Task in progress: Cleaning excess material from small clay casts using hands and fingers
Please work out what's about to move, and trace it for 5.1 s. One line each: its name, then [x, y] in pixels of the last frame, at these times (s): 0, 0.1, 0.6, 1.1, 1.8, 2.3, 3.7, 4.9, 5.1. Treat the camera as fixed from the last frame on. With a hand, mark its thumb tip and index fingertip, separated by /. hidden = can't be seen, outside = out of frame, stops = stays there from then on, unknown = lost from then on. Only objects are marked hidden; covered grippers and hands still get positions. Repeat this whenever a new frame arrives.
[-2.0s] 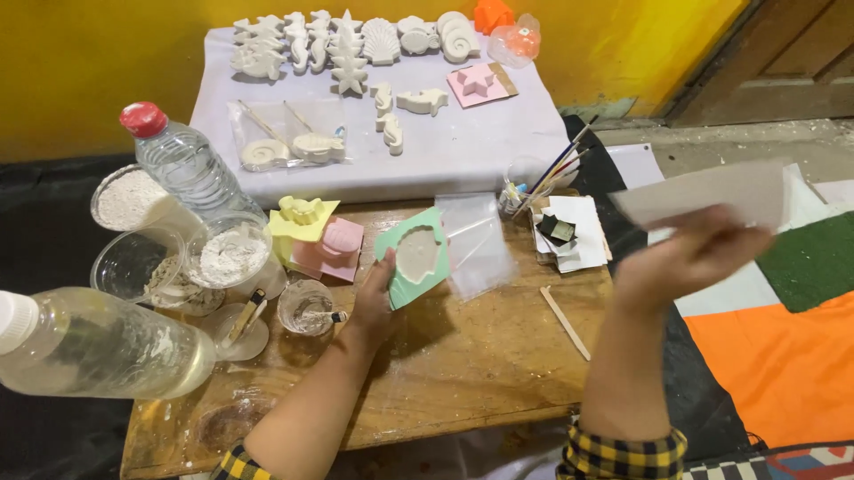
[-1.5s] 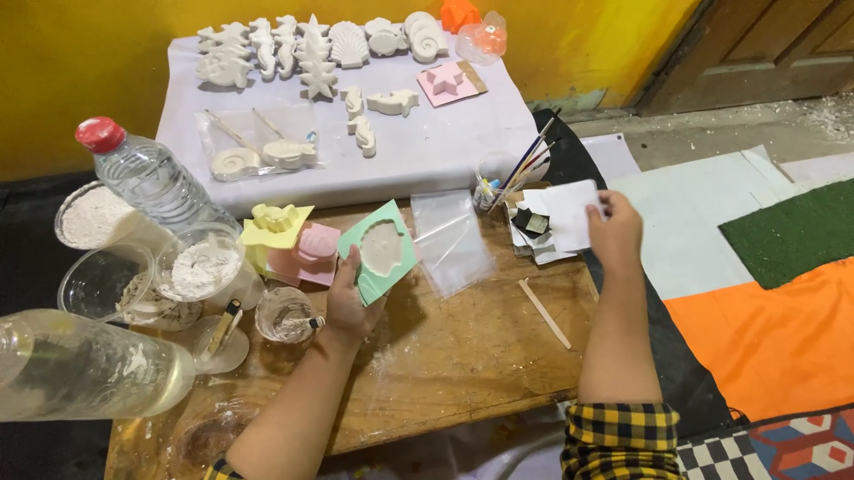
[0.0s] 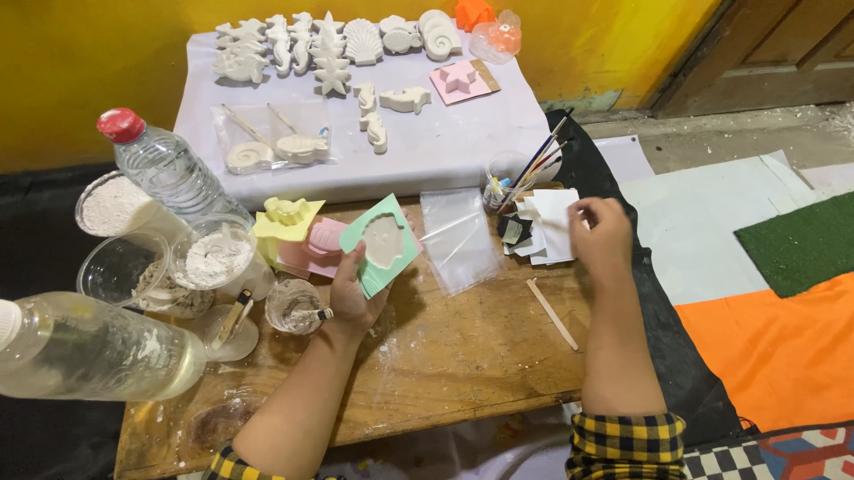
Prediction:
green silicone mold: [380, 244] [380, 243] [385, 247] [411, 255] [405, 257] [405, 262] [413, 231] [433, 222] [426, 215]
scallop shell plaster cast: [383, 240] [384, 239] [391, 247] [412, 254] [406, 257] [406, 263] [414, 226] [422, 221] [404, 230]
left hand: [358, 240]/[369, 220] [361, 237]/[373, 217] [360, 245]/[372, 230] [388, 241]/[384, 223] [373, 239]/[385, 246] [375, 239]/[382, 248] [392, 242]/[389, 231] [387, 246]/[363, 225] [413, 261]/[392, 220]
right hand: [571, 213]/[572, 213] [606, 199]/[604, 200] [412, 226]/[415, 201] [423, 227]/[414, 227] [421, 235]/[417, 231] [430, 237]/[424, 234] [451, 220]/[443, 222] [472, 221]/[471, 224] [450, 231]/[451, 233]

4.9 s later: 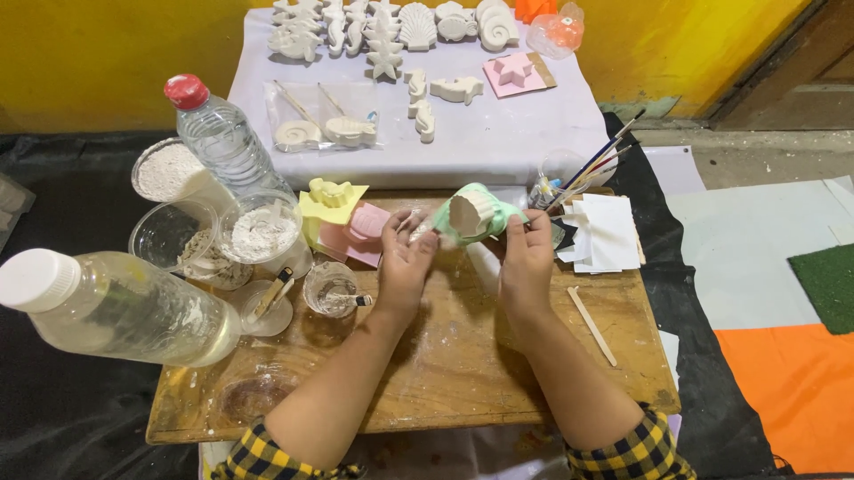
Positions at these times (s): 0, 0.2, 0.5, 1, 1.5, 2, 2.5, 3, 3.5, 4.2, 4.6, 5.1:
green silicone mold: [480, 216] [475, 208] [460, 213] [455, 217] [458, 220] [475, 213] [498, 204] [497, 209] [508, 222] [505, 221] [471, 175] [335, 149]
scallop shell plaster cast: [468, 213] [451, 221] [434, 225] [423, 229] [427, 231] [435, 233] [441, 232] [437, 231] [443, 235] [440, 231] stops
left hand: [431, 236]/[407, 213] [458, 253]/[439, 210] [448, 245]/[431, 206] [432, 234]/[426, 210] [437, 233]/[435, 209] [445, 244]/[433, 214] [434, 247]/[434, 215] [431, 244]/[432, 215] [435, 248]/[437, 219] [432, 239]/[434, 216] [433, 234]/[435, 212] [441, 244]/[440, 223]
right hand: [521, 218]/[520, 221] [499, 227]/[500, 229] [482, 235]/[482, 235] [484, 236]/[483, 236] [451, 259]/[473, 223] [479, 225]/[491, 223] [517, 203]/[517, 191] [483, 222]/[492, 204] [500, 232]/[496, 207] [497, 221]/[480, 213] [464, 173]/[443, 157] [336, 144]/[324, 128]

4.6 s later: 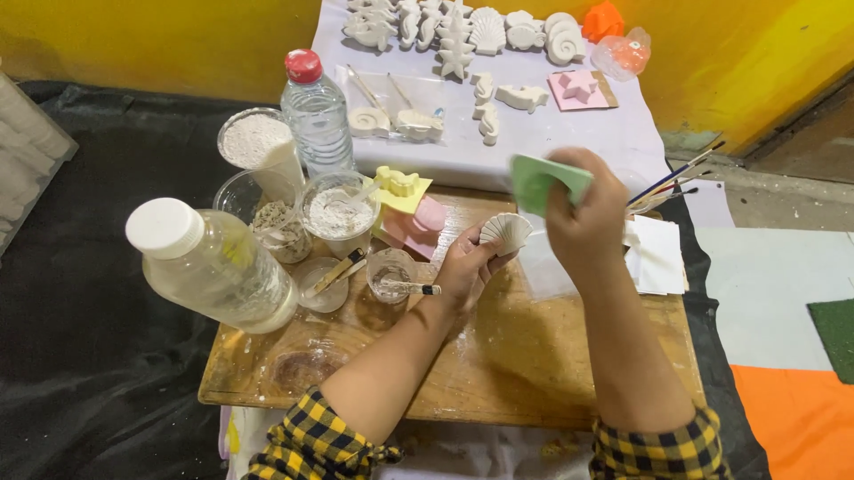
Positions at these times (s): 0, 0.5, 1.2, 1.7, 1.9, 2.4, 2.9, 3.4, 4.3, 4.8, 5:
green silicone mold: [547, 184] [407, 149] [405, 186] stops
small gray sandpaper piece: [603, 247] [603, 247] [603, 247] [603, 247] [603, 247] [621, 243] [550, 217] [530, 215] [546, 222] [570, 230] [559, 221]
left hand: [503, 238]/[502, 217] [499, 248]/[496, 228] [501, 244]/[500, 230] [491, 235]/[489, 216] [493, 237]/[492, 222] [493, 238]/[492, 222] [485, 232]/[488, 212] [501, 237]/[498, 214] [497, 241]/[494, 216] [484, 232]/[488, 210] [492, 238]/[495, 216]
right hand: [562, 182]/[545, 166] [423, 144]/[416, 128] [470, 164]/[467, 133] [640, 244]/[642, 245] [611, 254]/[626, 242] [622, 259]/[625, 257] [568, 230]/[554, 233] [513, 249]/[526, 225] [559, 225]/[543, 234] [573, 224]/[567, 219] [575, 235]/[567, 233]

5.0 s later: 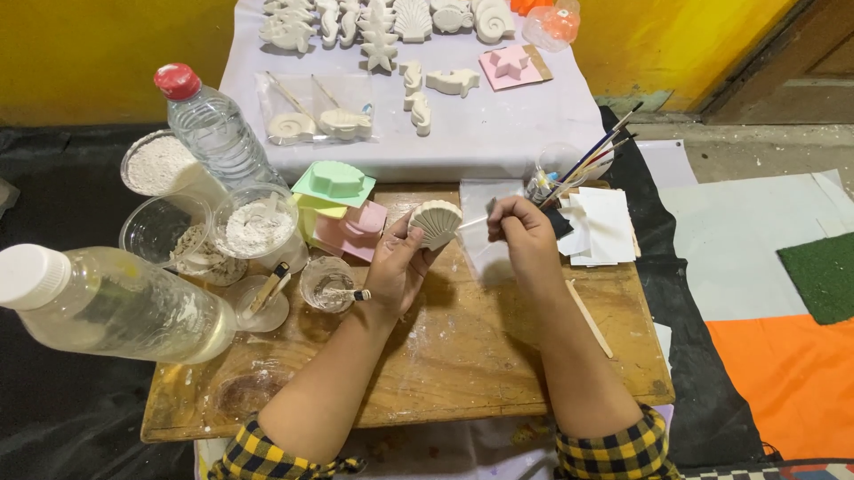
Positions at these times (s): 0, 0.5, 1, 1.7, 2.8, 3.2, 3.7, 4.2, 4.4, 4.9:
scallop shell plaster cast: [435, 223] [453, 228] [437, 222] [432, 236] [432, 246] stops
small gray sandpaper piece: [492, 207] [478, 202] [459, 216] [469, 226] [455, 238] [455, 238] [455, 239] [455, 252] [455, 249] [455, 244]
left hand: [418, 231]/[424, 207] [438, 243]/[431, 198] [410, 223]/[434, 203] [440, 243]/[423, 215] [450, 259]/[437, 227] stops
right hand: [504, 220]/[493, 219] [454, 240]/[465, 219] [440, 252]/[453, 231] [473, 226]/[477, 219] [456, 242]/[464, 236] [456, 242]/[465, 236] [456, 242]/[466, 237] [456, 253]/[466, 246] [454, 251]/[465, 243] [457, 243]/[466, 238]

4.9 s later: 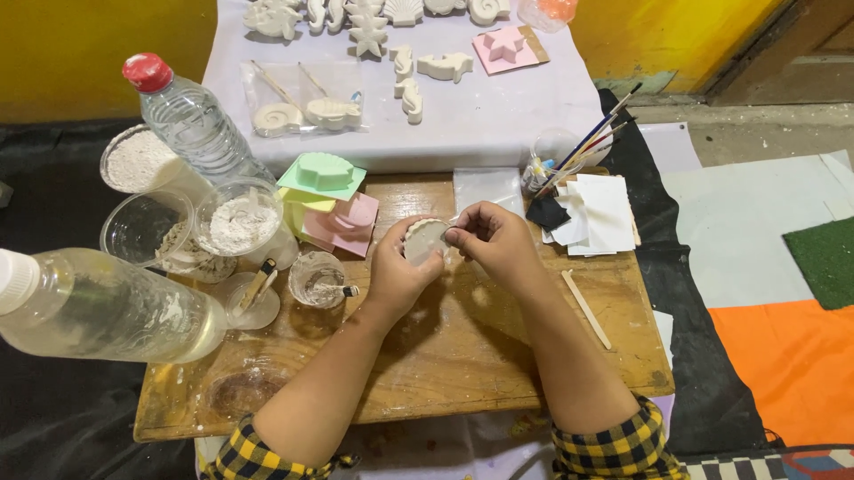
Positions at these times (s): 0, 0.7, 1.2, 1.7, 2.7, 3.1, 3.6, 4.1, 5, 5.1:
scallop shell plaster cast: [424, 240] [424, 239] [415, 232] [419, 234] [415, 230] [408, 223] [412, 226] [415, 232] [421, 239] [424, 241]
small gray sandpaper piece: [447, 235] [446, 243] [457, 223] [449, 220] [446, 221] [463, 213] [454, 219] [442, 235] stops
left hand: [442, 258]/[430, 224] [441, 255]/[430, 219] [430, 243]/[404, 213] [434, 246]/[410, 210] [430, 245]/[400, 211] [418, 235]/[392, 208] [425, 230]/[405, 198] [432, 241]/[414, 205] [438, 248]/[427, 213] [441, 252]/[432, 219]
right hand: [448, 234]/[457, 229] [447, 246]/[456, 239] [467, 219]/[459, 222] [441, 224]/[446, 230] [439, 225]/[449, 228] [466, 208]/[461, 218] [456, 219]/[454, 217] [448, 233]/[452, 231] [450, 242]/[458, 237] [452, 235]/[458, 230]

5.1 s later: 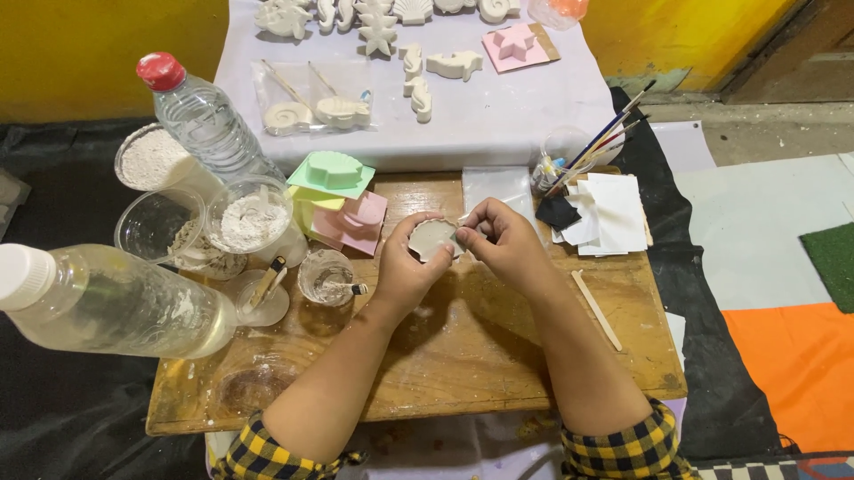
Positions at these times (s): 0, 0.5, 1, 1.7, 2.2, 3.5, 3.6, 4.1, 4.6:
scallop shell plaster cast: [432, 240] [433, 241] [433, 239] [442, 246] [441, 247] [447, 253] stops
small gray sandpaper piece: [456, 237] [457, 247] [457, 251] [466, 250] [467, 254] [473, 258] stops
left hand: [449, 252]/[440, 218] [451, 253]/[442, 220] [448, 249]/[437, 217] [461, 262]/[453, 225] [461, 265]/[455, 228] [467, 271]/[461, 233] [468, 273]/[464, 233] [465, 267]/[458, 228] [470, 272]/[464, 233]
right hand: [460, 234]/[466, 230] [461, 243]/[467, 238] [466, 251]/[469, 244] [467, 245]/[474, 239] [469, 252]/[477, 247] stops

